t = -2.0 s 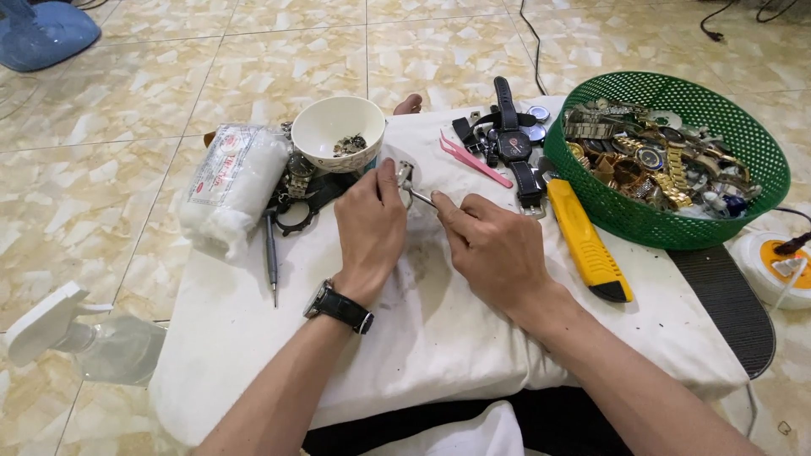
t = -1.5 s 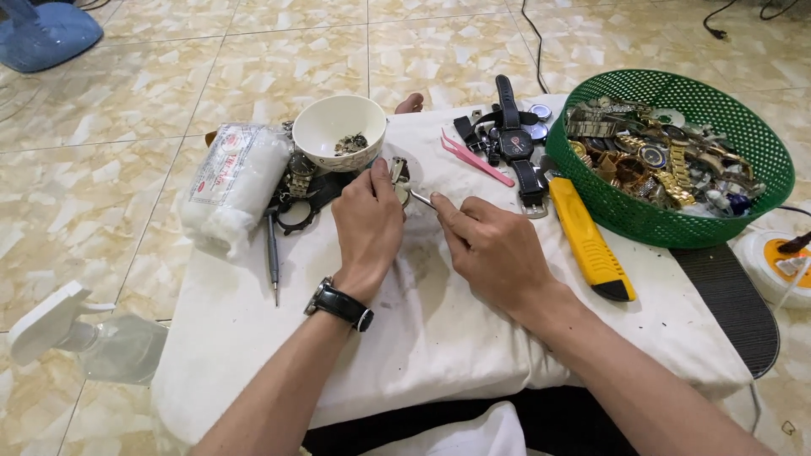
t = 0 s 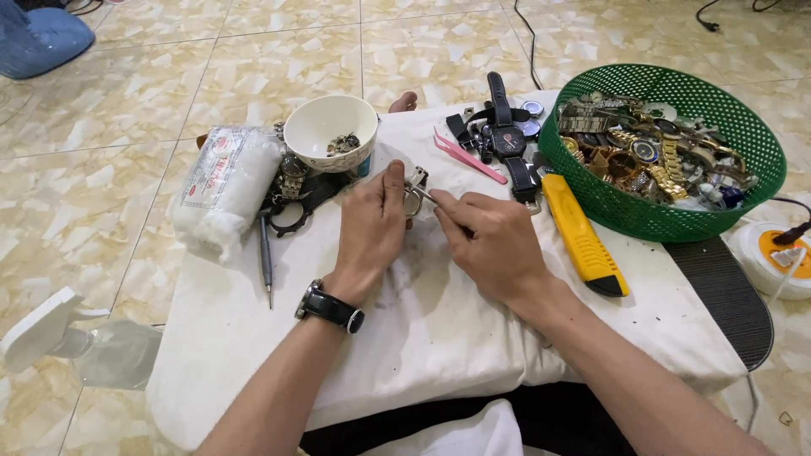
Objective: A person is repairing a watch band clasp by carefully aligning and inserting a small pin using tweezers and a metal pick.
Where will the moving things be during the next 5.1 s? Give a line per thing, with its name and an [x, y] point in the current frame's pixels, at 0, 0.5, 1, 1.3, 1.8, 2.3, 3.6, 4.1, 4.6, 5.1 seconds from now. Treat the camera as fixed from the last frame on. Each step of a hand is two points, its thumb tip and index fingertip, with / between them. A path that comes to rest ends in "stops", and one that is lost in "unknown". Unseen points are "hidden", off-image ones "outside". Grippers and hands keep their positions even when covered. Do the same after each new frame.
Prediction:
left hand: [400, 161]/[405, 204] [413, 221]/[386, 191] [420, 209]/[406, 184] [410, 209]/[388, 177] [412, 208]/[386, 177] [410, 212]/[386, 179] [410, 213]/[389, 180] [412, 213]/[393, 178] [410, 214]/[396, 180] [410, 211]/[398, 182]
right hand: [441, 212]/[432, 190] [448, 212]/[444, 195] [443, 215]/[436, 196] [443, 219]/[434, 201] [446, 220]/[437, 205] [442, 222]/[433, 211] [443, 226]/[435, 219] [442, 226]/[437, 223] [440, 226]/[434, 214] [443, 225]/[436, 211]

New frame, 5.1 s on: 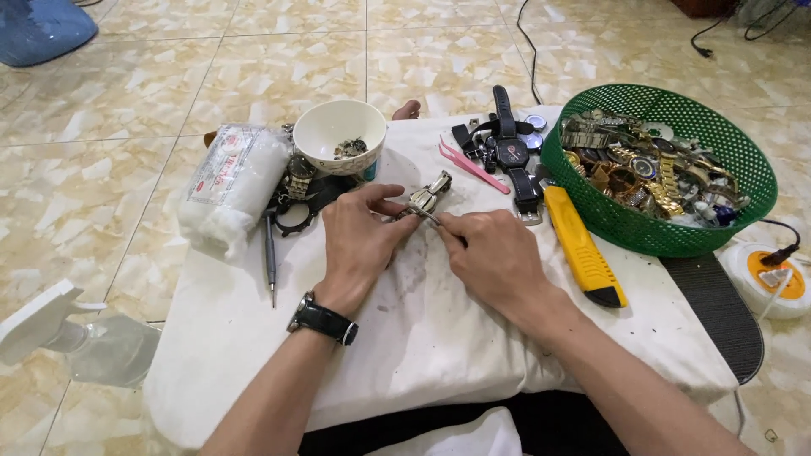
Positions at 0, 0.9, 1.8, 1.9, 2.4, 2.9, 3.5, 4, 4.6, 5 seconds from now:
thin metal pick tool: [430, 218] [430, 218] [434, 213] [430, 215] [436, 208] [446, 208] [445, 208] [442, 215] [446, 201] [444, 209]

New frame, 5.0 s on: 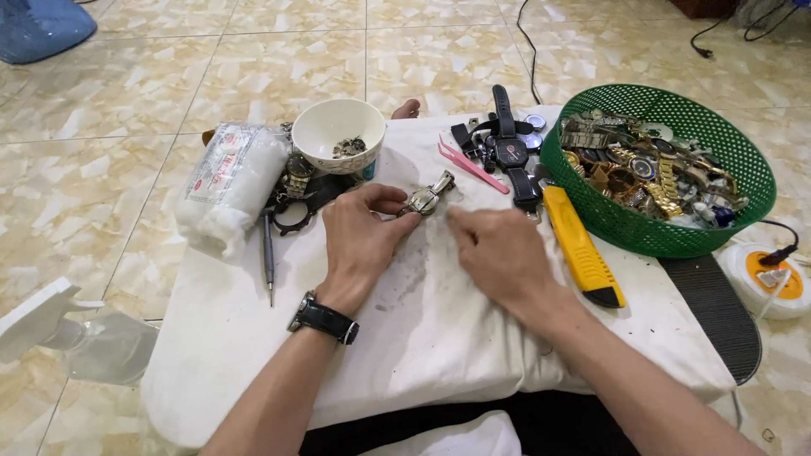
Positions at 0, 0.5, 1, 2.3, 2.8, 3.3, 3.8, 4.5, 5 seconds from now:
thin metal pick tool: [445, 209] [450, 194] [447, 193] [447, 202] [439, 206] [440, 205] [427, 214] [437, 203] [440, 213]
left hand: [413, 214]/[402, 197] [400, 200]/[397, 191] [389, 187]/[388, 185] [424, 207]/[405, 172] [404, 179]/[392, 171] [397, 183]/[408, 171] [401, 188]/[408, 175] [406, 194]/[412, 178] [405, 193]/[411, 180]
right hand: [455, 223]/[449, 215] [463, 212]/[461, 199] [459, 211]/[457, 196] [458, 217]/[458, 203] [452, 221]/[447, 211] [459, 220]/[450, 219] [453, 229]/[445, 230] [459, 224]/[459, 227] [453, 224]/[452, 232]

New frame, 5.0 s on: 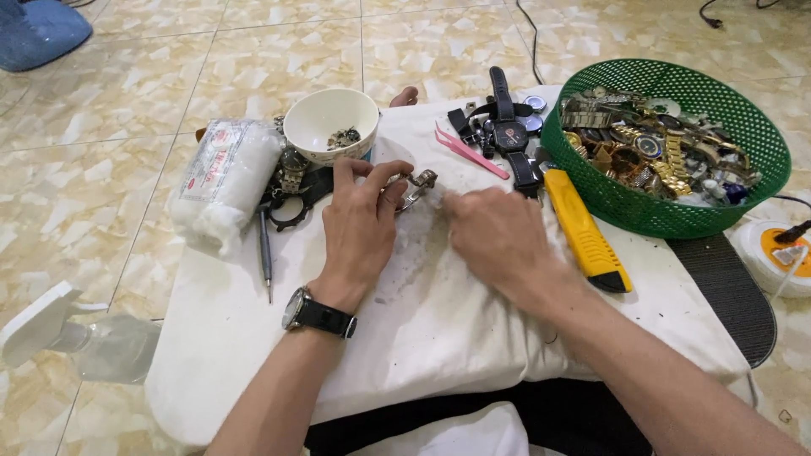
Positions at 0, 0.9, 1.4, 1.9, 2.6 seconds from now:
thin metal pick tool: [438, 201] [424, 190] [422, 202] [419, 195] [431, 192]
right hand: [452, 212]/[451, 220] [452, 219]/[426, 191] [450, 223]/[429, 210] [453, 226]/[421, 198] [461, 217]/[457, 206]

